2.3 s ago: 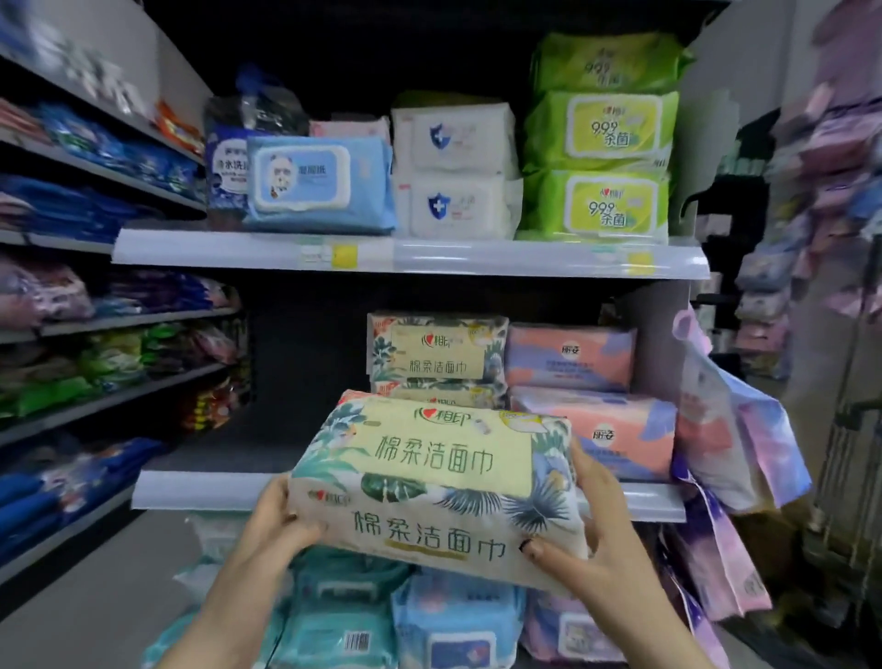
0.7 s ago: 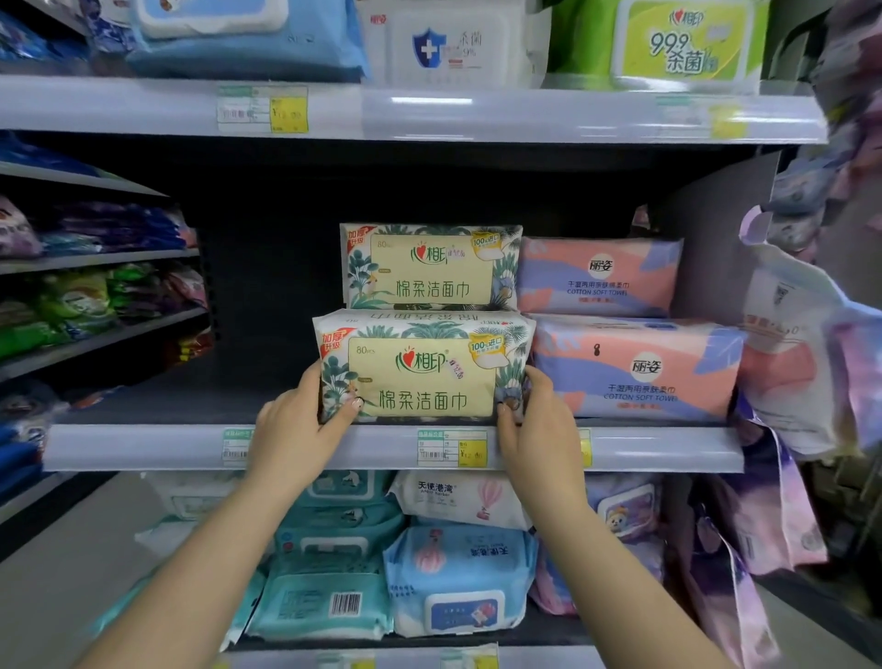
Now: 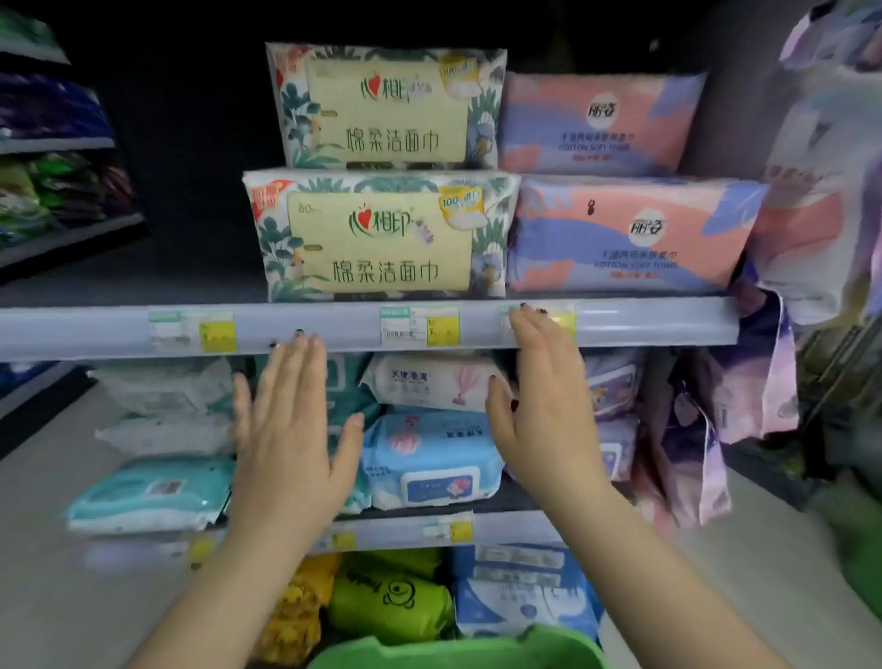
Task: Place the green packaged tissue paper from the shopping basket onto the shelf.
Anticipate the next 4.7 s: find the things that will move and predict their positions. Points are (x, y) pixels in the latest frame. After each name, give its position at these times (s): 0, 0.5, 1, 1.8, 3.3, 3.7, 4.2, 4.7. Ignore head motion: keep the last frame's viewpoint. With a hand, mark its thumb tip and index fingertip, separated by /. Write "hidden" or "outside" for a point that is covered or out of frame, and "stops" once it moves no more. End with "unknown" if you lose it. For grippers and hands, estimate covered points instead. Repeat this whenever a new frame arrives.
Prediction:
leaf-print facial towel pack: hidden outside outside outside hidden outside (712, 54) (663, 104)
left hand: (359, 409)/(310, 330) outside outside outside unknown
right hand: (501, 369)/(512, 309) outside outside outside outside outside (783, 184)/(816, 75) (725, 197)/(753, 129)

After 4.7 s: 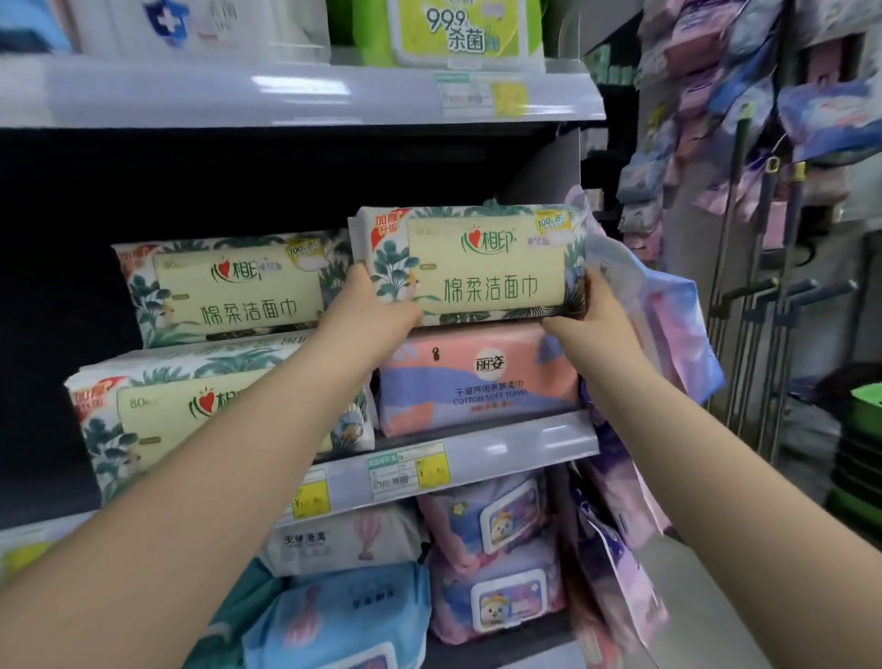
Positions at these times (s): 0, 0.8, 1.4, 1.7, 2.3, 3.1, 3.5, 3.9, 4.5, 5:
leaf-print facial towel pack: (471, 263) (476, 272) (499, 269) stops
left hand: (418, 304)/(394, 275) (414, 321)/(373, 270) (451, 383)/(393, 338) (460, 390)/(389, 334) (469, 389)/(383, 321) outside/(447, 652) outside unknown
right hand: (548, 324)/(555, 268) (534, 318)/(573, 286) (537, 345)/(560, 307) (543, 343)/(562, 303) (546, 339)/(567, 310) outside/(522, 644) outside unknown

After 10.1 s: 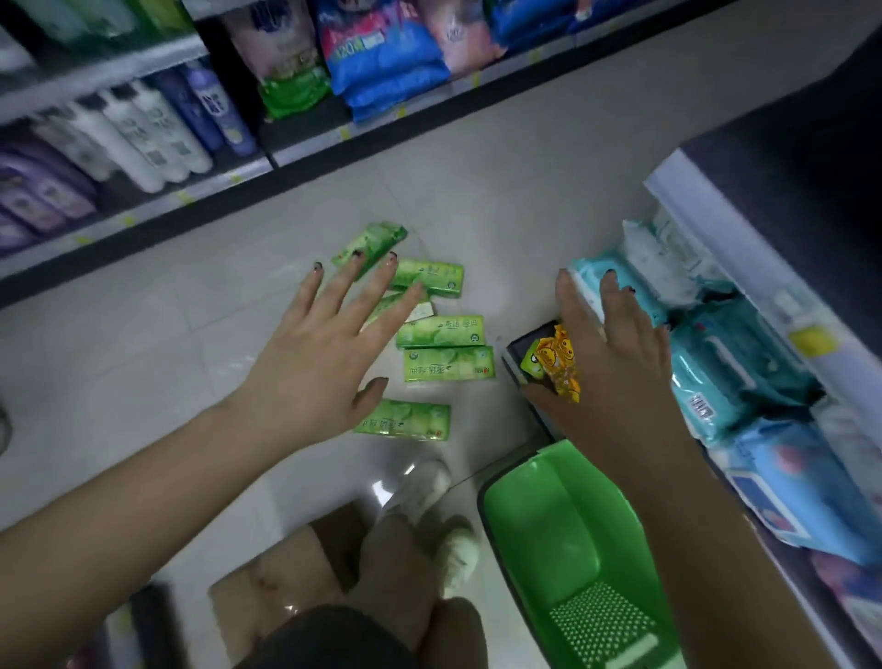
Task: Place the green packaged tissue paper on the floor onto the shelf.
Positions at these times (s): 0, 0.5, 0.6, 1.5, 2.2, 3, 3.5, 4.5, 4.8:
left hand: (372, 383)/(404, 280) (273, 387)/(241, 169) (282, 408)/(253, 186) (313, 88)/outside (335, 89)/outside (375, 111)/outside (423, 176)/(464, 34) (360, 250)/(385, 184) (391, 309)/(408, 263)
right hand: (517, 378)/(558, 265) (515, 395)/(567, 201) (514, 389)/(565, 183) (411, 111)/outside (410, 64)/outside (491, 118)/outside (562, 163)/(608, 24) (447, 246)/(471, 188) (455, 304)/(463, 262)

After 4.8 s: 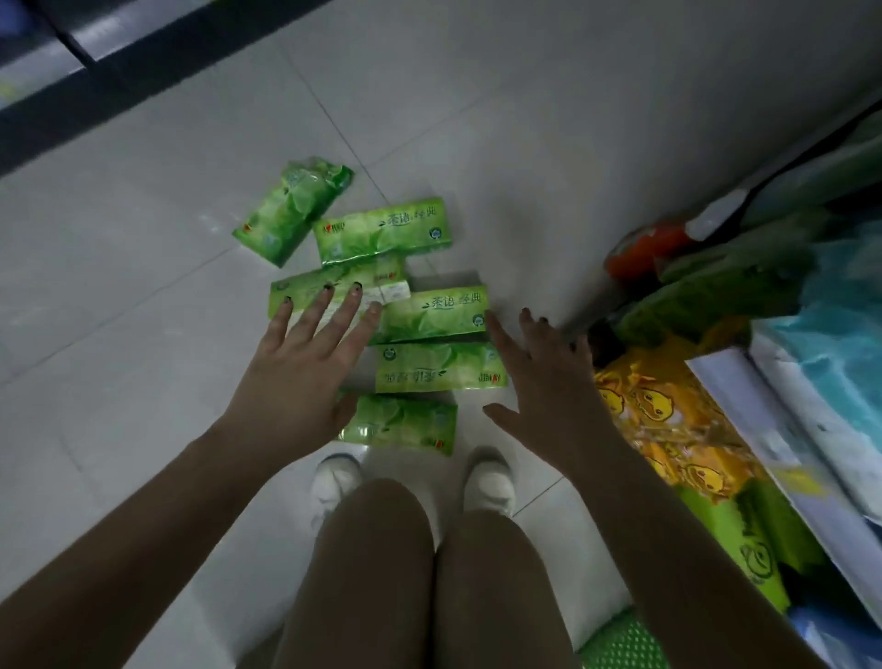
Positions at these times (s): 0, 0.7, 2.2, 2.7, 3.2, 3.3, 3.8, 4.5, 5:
long green tissue multipack: (440, 367) (440, 367) (476, 211) (735, 163) hidden hidden hidden hidden hidden
left hand: (343, 406)/(366, 311) (376, 384)/(393, 333) (362, 229)/(362, 174) unknown
right hand: (477, 393)/(488, 301) (473, 391)/(468, 345) (558, 262)/(620, 197) unknown

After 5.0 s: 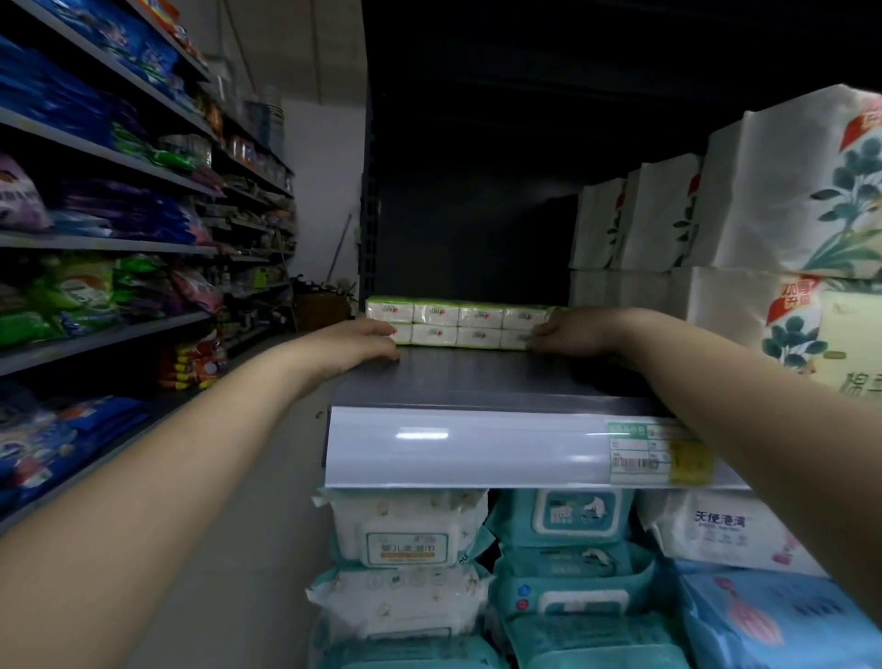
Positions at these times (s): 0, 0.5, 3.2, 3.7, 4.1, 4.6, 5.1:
long green tissue multipack: (459, 324) (422, 329) stops
long green tissue multipack: hidden hidden hidden hidden hidden (440, 280) (464, 271)
left hand: (408, 352)/(406, 328) (321, 340)/(343, 306) unknown
right hand: (523, 343)/(534, 348) (420, 290)/(414, 261) unknown

